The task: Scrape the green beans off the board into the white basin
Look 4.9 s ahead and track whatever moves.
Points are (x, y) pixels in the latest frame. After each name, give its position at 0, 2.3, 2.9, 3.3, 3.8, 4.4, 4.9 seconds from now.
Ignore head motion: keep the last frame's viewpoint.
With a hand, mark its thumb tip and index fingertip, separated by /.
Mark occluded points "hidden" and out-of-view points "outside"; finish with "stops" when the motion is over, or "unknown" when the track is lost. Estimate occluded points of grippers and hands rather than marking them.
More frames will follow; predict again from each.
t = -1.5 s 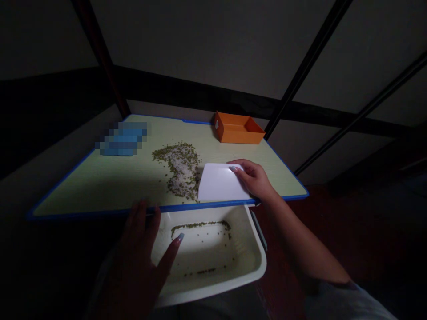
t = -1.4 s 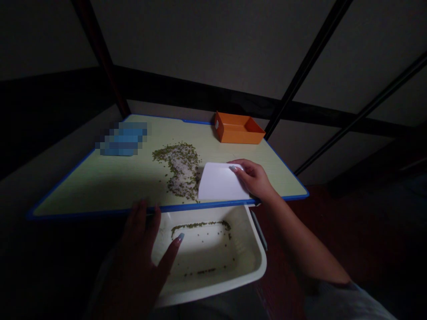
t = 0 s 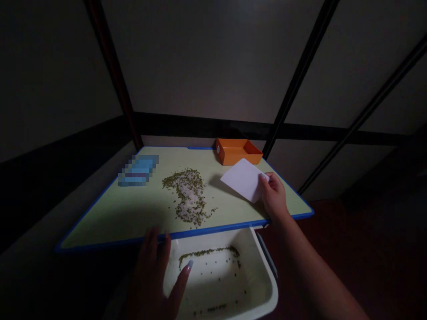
white plastic scraper: (243, 180) hidden (229, 173) (218, 173) (220, 178) (224, 185) (227, 186)
left hand: (176, 266)/(168, 234) (170, 258)/(166, 232) (177, 260)/(163, 234) stops

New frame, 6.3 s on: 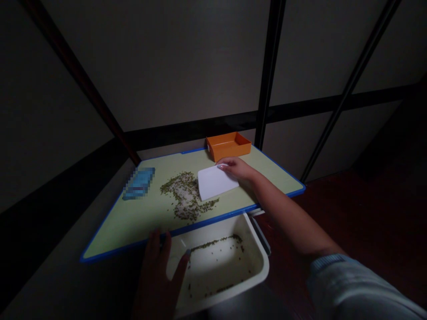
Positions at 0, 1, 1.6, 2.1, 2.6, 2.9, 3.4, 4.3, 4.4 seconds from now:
white plastic scraper: (216, 181) (217, 190) (219, 182) (221, 172) (232, 173) (232, 175) (230, 180) (234, 183) (233, 183)
right hand: (217, 168)/(216, 169) (217, 180)/(220, 178) (219, 174)/(223, 172) (223, 161)/(226, 162) (235, 162)/(236, 163) (233, 164)/(235, 165) (231, 169)/(233, 170) stops

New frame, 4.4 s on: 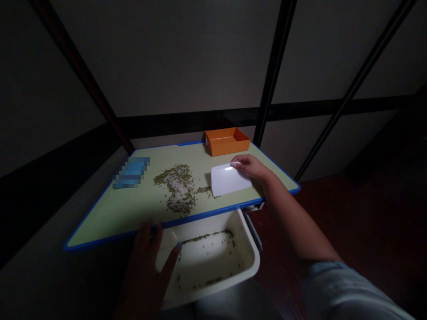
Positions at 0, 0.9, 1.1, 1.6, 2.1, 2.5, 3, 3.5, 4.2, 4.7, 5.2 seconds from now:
right hand: (230, 166)/(232, 167) (228, 170)/(233, 171) (229, 170)/(234, 170) (230, 173)/(236, 173) (228, 176)/(234, 176) (228, 170)/(234, 172) (232, 165)/(238, 168) (229, 162)/(234, 166) (228, 163)/(233, 166) (228, 165)/(232, 167) (226, 165)/(231, 168)

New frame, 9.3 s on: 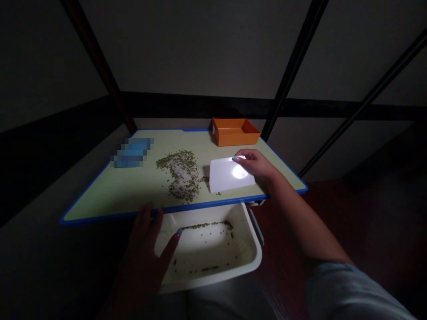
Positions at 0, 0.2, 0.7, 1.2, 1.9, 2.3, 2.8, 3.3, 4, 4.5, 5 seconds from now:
white plastic scraper: (230, 174) (230, 176) (232, 172) (233, 169) (232, 171) (233, 169) (233, 166) (226, 171) (221, 182) stops
right hand: (233, 158)/(236, 163) (231, 161)/(234, 164) (234, 157)/(238, 161) (236, 154)/(239, 158) (234, 156)/(238, 159) (234, 155)/(239, 158) (236, 152)/(241, 156) (230, 160)/(237, 161) (223, 171)/(231, 171) (222, 174)/(232, 173) (221, 176)/(230, 175)

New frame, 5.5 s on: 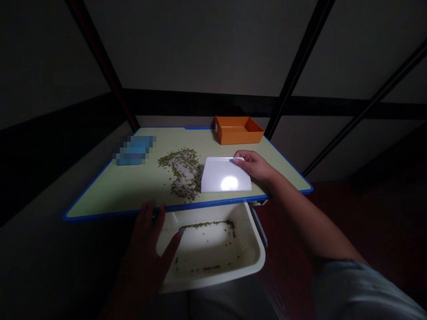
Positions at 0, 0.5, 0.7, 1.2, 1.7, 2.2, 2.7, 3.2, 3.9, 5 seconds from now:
white plastic scraper: (225, 174) (239, 152) (236, 154) (226, 163) (225, 168) (225, 169) (238, 166) (235, 159) (233, 168) (236, 170)
right hand: (232, 160)/(237, 165) (250, 142)/(254, 149) (246, 147)/(250, 150) (233, 154)/(237, 157) (230, 157)/(234, 160) (230, 159)/(233, 161) (244, 147)/(246, 154) (242, 147)/(247, 153) (235, 156)/(240, 160) (239, 155)/(242, 159)

